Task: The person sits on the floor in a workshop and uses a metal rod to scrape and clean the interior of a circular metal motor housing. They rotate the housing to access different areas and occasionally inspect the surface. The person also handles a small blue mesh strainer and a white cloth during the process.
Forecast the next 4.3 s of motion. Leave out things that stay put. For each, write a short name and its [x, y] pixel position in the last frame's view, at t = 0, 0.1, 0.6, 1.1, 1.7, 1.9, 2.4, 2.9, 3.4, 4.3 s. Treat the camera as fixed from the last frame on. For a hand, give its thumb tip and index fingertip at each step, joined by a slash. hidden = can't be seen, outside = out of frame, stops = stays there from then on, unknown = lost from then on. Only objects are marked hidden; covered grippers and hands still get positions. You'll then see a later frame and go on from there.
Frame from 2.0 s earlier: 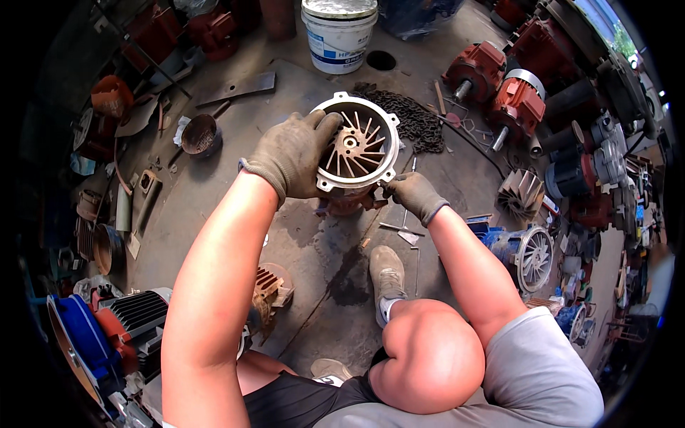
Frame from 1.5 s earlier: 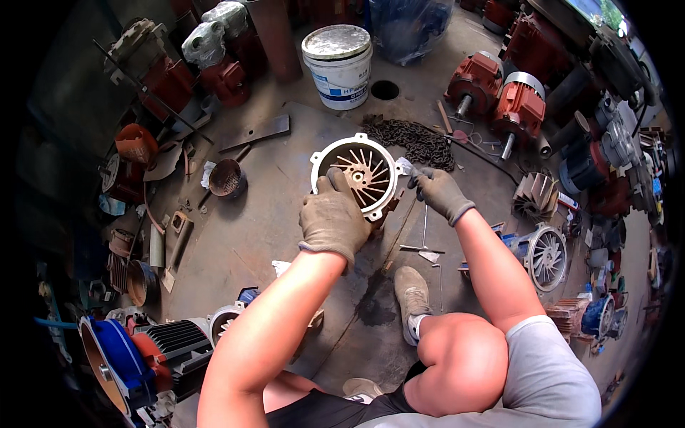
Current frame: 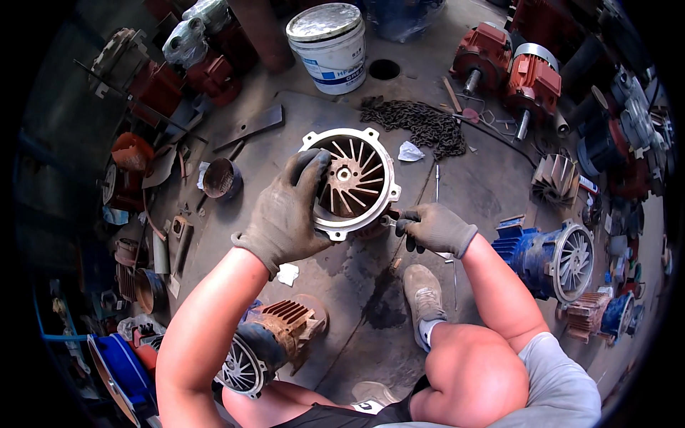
small steel wrench: [394, 223] [394, 223] [396, 223] [395, 223] [397, 224] [395, 222] [391, 229] [392, 243] [394, 227] [394, 216]
left hand: [336, 230]/[321, 152] [332, 230]/[321, 150] [330, 229]/[316, 165] [336, 229]/[317, 149] [336, 229]/[315, 157] [335, 230]/[315, 156] [335, 228]/[312, 163] [342, 236]/[324, 167] [334, 227]/[312, 164] [334, 226]/[307, 156]
right hand: [404, 225]/[401, 233] [403, 224]/[402, 234] [404, 227]/[404, 236] [400, 224]/[401, 234] [395, 225]/[398, 241] [393, 221]/[399, 241] [392, 227]/[392, 239] [389, 232]/[380, 245] [397, 232]/[391, 242] [399, 220]/[403, 231]

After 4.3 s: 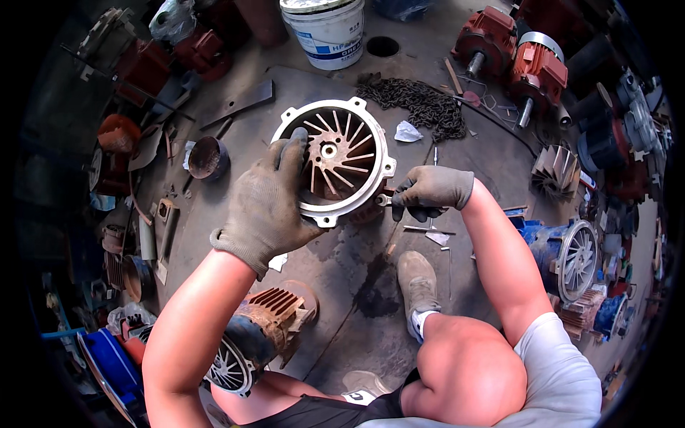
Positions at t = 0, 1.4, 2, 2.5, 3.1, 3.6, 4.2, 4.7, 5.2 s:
small steel wrench: [392, 201] [386, 215] [386, 212] [384, 214] [385, 226] [387, 217] stops
left hand: [326, 211]/[298, 132] [329, 212]/[303, 126] [329, 211]/[303, 129] [329, 210]/[297, 130] [327, 211]/[306, 137] [329, 211]/[311, 142] [334, 209]/[312, 138] [332, 210]/[310, 141] [335, 210]/[306, 147]
right hand: [398, 205]/[401, 218] [392, 222]/[395, 223] [392, 218]/[395, 224] [389, 212]/[391, 233] [388, 215]/[379, 229] [393, 221]/[393, 221] [395, 218]/[395, 216] [387, 209]/[394, 232] [384, 216]/[389, 233]

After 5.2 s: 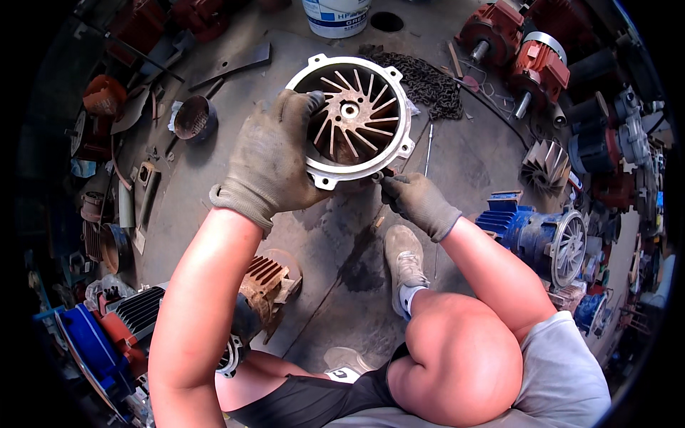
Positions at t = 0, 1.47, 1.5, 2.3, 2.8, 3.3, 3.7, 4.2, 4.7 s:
motor with round silver housing and rusty impeller: [349, 123] [354, 119] [354, 119] [359, 121] [360, 121] [366, 121] [366, 121] [359, 123] [360, 119]
small steel wrench: [383, 181] [375, 184] [379, 180] [398, 151] [400, 160] [405, 162] [405, 158] [401, 163] [444, 144]
left hand: [337, 170]/[316, 99] [343, 170]/[328, 72] [348, 171]/[324, 72] [343, 168]/[331, 79] [347, 168]/[328, 74] [356, 169]/[334, 79] [360, 168]/[334, 81] [353, 167]/[323, 85] [363, 168]/[319, 97]
right hand: [381, 184]/[385, 202] [388, 191]/[384, 192] [390, 188]/[387, 188] [406, 154]/[415, 168] [411, 160]/[410, 179] [410, 167]/[410, 175] [407, 163]/[407, 165] [399, 164]/[408, 169] [440, 147]/[437, 150]

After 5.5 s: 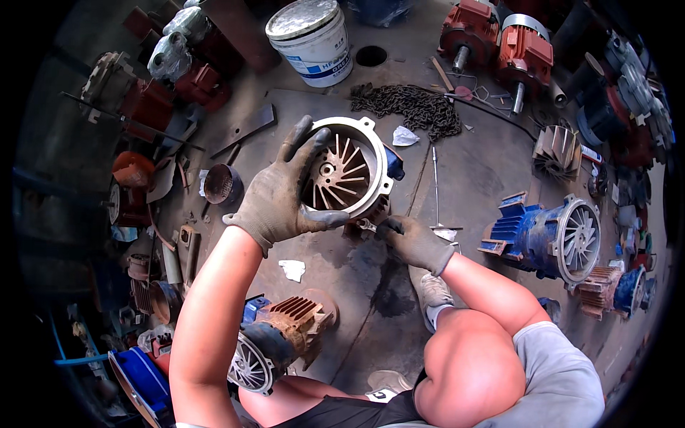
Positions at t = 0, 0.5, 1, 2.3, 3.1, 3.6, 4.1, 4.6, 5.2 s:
motor with round silver housing and rusty impeller: [341, 174] [331, 184] [315, 183] [335, 169] [335, 170] [340, 170] [339, 172] [335, 181] [335, 181]
small steel wrench: [370, 227] [388, 215] [368, 217] [387, 194] [421, 184] hidden hidden hidden hidden
left hand: [343, 219]/[321, 130] [371, 224]/[289, 168] [302, 236]/[305, 143] [343, 221]/[322, 129] [347, 222]/[327, 132] [339, 177]/[311, 104] [355, 139]/[330, 105] [223, 208]/[213, 176] [231, 343]/[215, 331]
right hand: [383, 231]/[379, 231] [396, 221]/[393, 223] [376, 218]/[373, 216] [398, 195]/[395, 192] [423, 195]/[417, 194] [444, 264]/[447, 254] [484, 297]/[491, 293] [431, 266]/[458, 202] [367, 224]/[351, 186]

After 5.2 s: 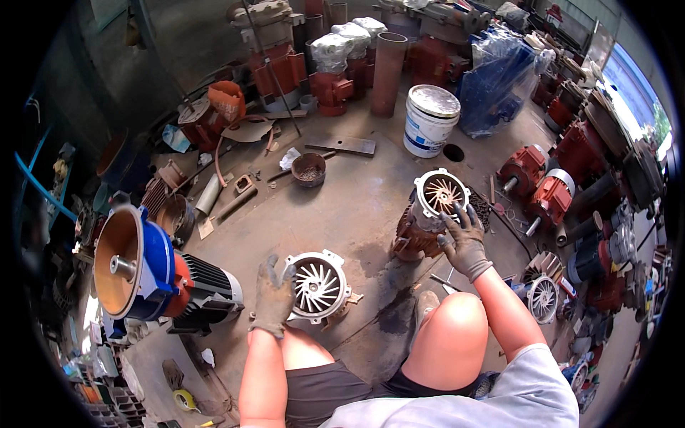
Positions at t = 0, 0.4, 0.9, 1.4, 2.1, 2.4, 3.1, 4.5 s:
blue mesh strainer: [487, 382] [487, 382] [487, 382] [487, 382] [474, 382] [466, 341] [397, 288] [391, 287]
left hand: [293, 273]/[275, 259] [320, 266]/[288, 251] [322, 267]/[290, 249] [302, 263]/[279, 244] [290, 268]/[266, 247] [304, 272]/[277, 254] [311, 267]/[283, 250] [313, 266]/[286, 250]
right hand: [439, 240]/[443, 215] [441, 236]/[446, 210] [476, 274]/[480, 268] [456, 412]/[463, 413] [456, 393]/[458, 395] [452, 374]/[451, 373] [410, 316]/[409, 306] [398, 283]/[399, 275]

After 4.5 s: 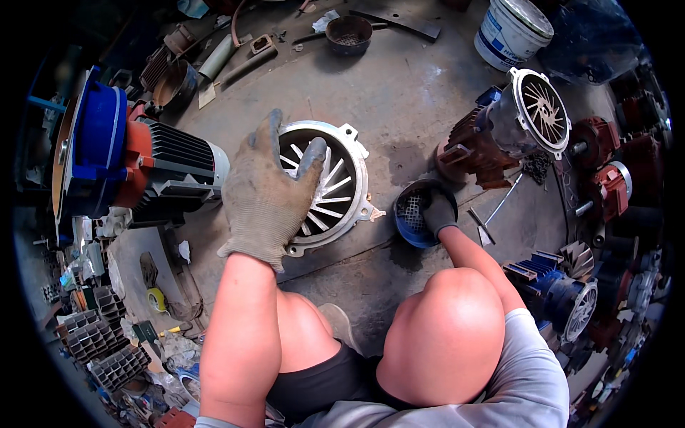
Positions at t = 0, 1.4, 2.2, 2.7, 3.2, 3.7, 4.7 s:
left hand: [314, 150]/[274, 116] [312, 145]/[264, 106] [422, 226]/[437, 219] [404, 346]/[412, 327] [412, 341]/[427, 323] [445, 252]/[453, 244] [377, 217]/[391, 228]
right hand: [424, 203]/[428, 194] [439, 203]/[437, 199] [444, 242]/[438, 221] [428, 211]/[424, 206] [422, 204]/[422, 201] [474, 228]/[469, 217] [418, 250]/[419, 227]

